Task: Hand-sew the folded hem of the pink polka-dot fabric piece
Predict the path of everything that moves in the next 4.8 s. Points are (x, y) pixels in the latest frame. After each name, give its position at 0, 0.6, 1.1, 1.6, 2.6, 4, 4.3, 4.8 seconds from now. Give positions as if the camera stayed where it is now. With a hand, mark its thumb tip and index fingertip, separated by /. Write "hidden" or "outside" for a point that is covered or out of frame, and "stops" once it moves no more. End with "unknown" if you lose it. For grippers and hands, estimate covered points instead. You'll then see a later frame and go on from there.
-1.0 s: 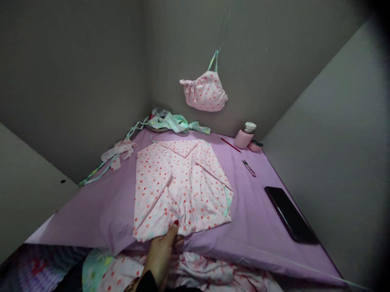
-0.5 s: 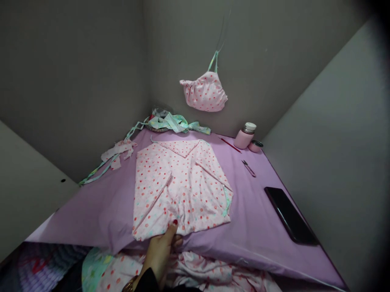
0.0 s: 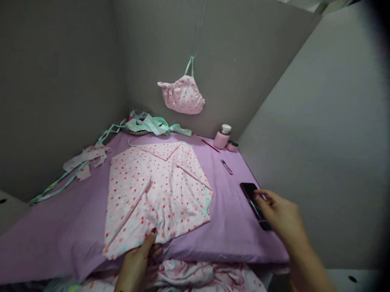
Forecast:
sewing needle with white thread: (255, 193) (207, 211) (209, 211) (220, 208) (200, 211) (162, 231) stops
left hand: (156, 229)/(161, 239) (157, 230)/(161, 239) (150, 236)/(150, 234) (107, 253)/(105, 250) (138, 254)/(142, 252) (155, 232)/(155, 233) (155, 232)/(155, 239) (156, 232)/(158, 242)
right hand: (256, 196)/(256, 194) (208, 210)/(210, 219) (210, 212)/(213, 220) (218, 207)/(220, 208) (200, 212)/(194, 209) (169, 232)/(163, 238) (170, 233)/(164, 242) (169, 237)/(165, 239)

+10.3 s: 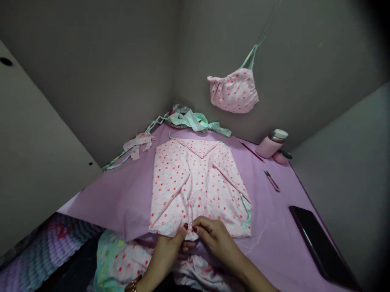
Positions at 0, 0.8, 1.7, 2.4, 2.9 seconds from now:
left hand: (189, 225)/(186, 230) (184, 225)/(184, 228) (185, 227)/(185, 220) (183, 223)/(180, 228) (185, 223)/(182, 229)
right hand: (195, 228)/(189, 232) (199, 232)/(194, 239) (196, 234)/(192, 240) stops

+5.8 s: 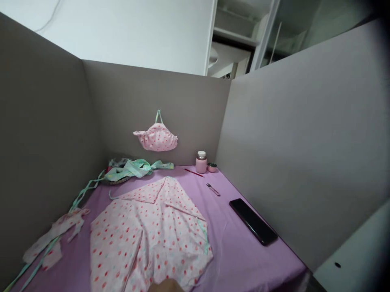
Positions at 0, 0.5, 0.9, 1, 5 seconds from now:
sewing needle with white thread: hidden (219, 246) (202, 266) (199, 269) hidden

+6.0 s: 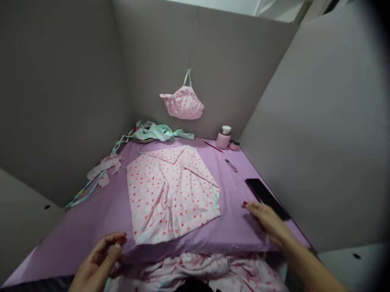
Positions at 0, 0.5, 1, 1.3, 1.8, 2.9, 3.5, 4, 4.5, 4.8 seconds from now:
pink polka-dot fabric piece: (172, 193) (174, 191) (173, 193) (174, 193) (173, 191) (174, 191) (175, 198) (178, 192) (175, 182) (174, 184)
sewing needle with white thread: (244, 204) (213, 210) (219, 207) (220, 208) (204, 202) (226, 204) (215, 182) (220, 170) (237, 193) (222, 200)
left hand: (127, 244)/(127, 237) (142, 231)/(144, 233) (139, 234)/(127, 228) (175, 242)/(179, 218) (189, 224)/(191, 207) unknown
right hand: (238, 205)/(239, 212) (212, 209)/(216, 216) (221, 205)/(224, 215) (219, 207)/(224, 216) (211, 206)/(206, 201) (228, 203)/(227, 210) (213, 183)/(218, 188) (218, 171)/(222, 174) (235, 194)/(233, 193) (223, 204)/(219, 197)

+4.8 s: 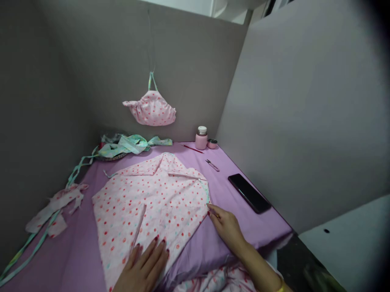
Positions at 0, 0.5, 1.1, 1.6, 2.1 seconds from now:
sewing needle with white thread: (208, 208) (189, 231) (166, 253) stops
left hand: (160, 278)/(172, 252) outside/(149, 275) outside (147, 284)/(150, 285) (149, 289)/(163, 266)
right hand: (211, 213)/(205, 205) (193, 238)/(186, 231) (163, 260)/(168, 268) (162, 257)/(167, 268) (171, 254)/(162, 253)

